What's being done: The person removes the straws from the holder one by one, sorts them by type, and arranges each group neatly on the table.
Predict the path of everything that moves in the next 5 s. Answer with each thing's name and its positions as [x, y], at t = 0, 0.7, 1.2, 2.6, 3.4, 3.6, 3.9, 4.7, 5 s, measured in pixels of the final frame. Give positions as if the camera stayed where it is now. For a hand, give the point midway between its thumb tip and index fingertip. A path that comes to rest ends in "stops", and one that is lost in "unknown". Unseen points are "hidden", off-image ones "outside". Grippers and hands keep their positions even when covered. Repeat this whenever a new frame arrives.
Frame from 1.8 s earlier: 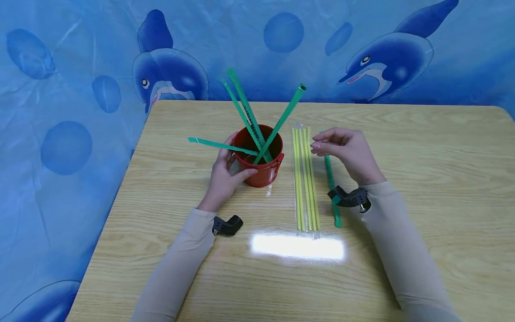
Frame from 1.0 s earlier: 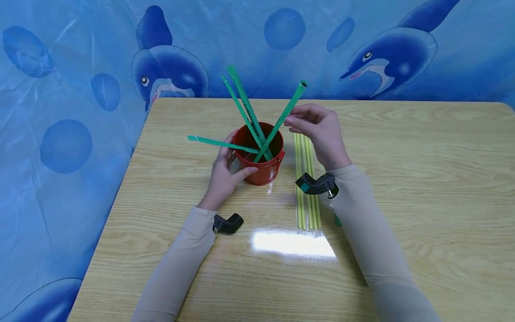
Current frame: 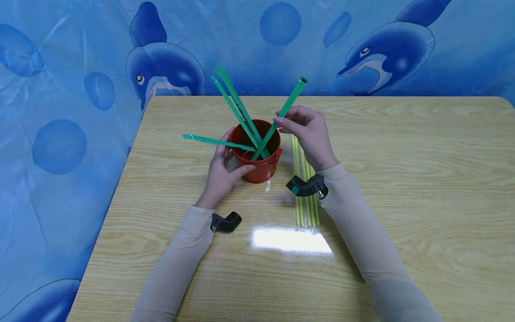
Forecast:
green wrapped straw: [278, 120] [283, 118] [292, 114] [325, 100] [371, 109] [375, 113] [374, 130] [344, 168] [340, 170]
right hand: [281, 118] [285, 116] [295, 108] [335, 90] [389, 92] [391, 93] [384, 105] [342, 145] [338, 149]

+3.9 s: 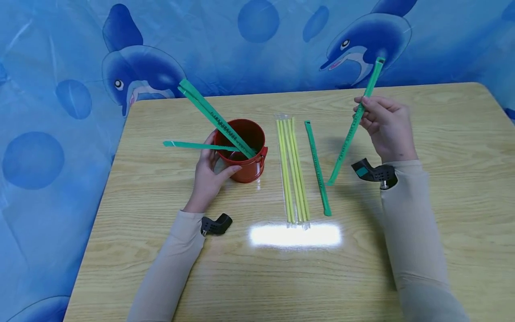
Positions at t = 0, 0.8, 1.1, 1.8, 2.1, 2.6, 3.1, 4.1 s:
green wrapped straw: [356, 122] [331, 161] [328, 163] [326, 165] [324, 165] [324, 165] [324, 166] [309, 163]
right hand: [364, 97] [327, 139] [324, 143] [323, 146] [322, 145] [324, 145] [324, 145] [328, 135]

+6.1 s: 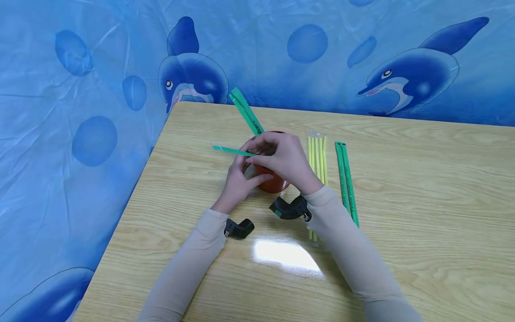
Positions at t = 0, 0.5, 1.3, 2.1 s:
green wrapped straw: [249, 155] [268, 130] [313, 111] [355, 102]
right hand: [252, 153] [275, 136] [315, 112] [356, 105]

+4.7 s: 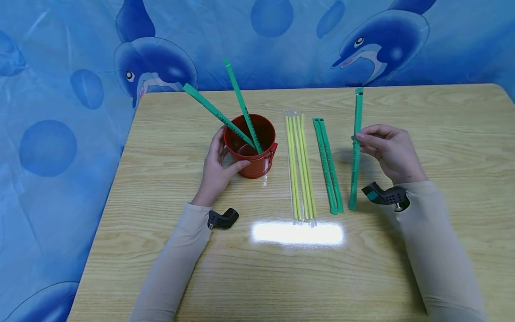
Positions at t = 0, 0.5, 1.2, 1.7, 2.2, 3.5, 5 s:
green wrapped straw: [356, 148] [346, 157] [340, 161] stops
right hand: [361, 133] [349, 138] [342, 142] stops

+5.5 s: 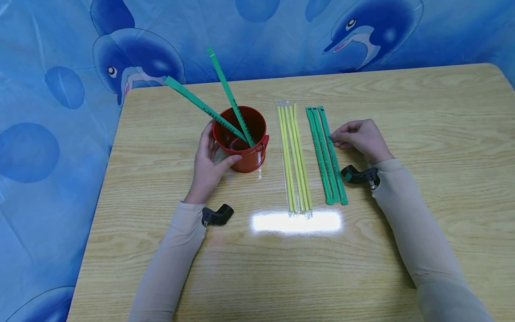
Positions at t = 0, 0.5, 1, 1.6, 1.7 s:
right hand: [337, 135] [337, 135] [338, 132] [332, 126] [327, 125]

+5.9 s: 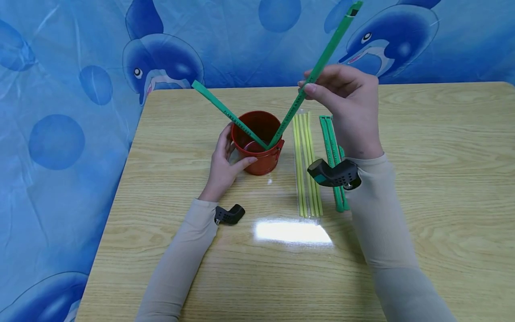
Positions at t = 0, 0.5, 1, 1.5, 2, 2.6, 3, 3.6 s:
green wrapped straw: [311, 80] [344, 78] [365, 83] [359, 95] [394, 92] [390, 133] [372, 150] [357, 155]
right hand: [311, 83] [344, 77] [357, 86] [348, 100] [393, 93] [393, 123] [374, 133] [359, 138]

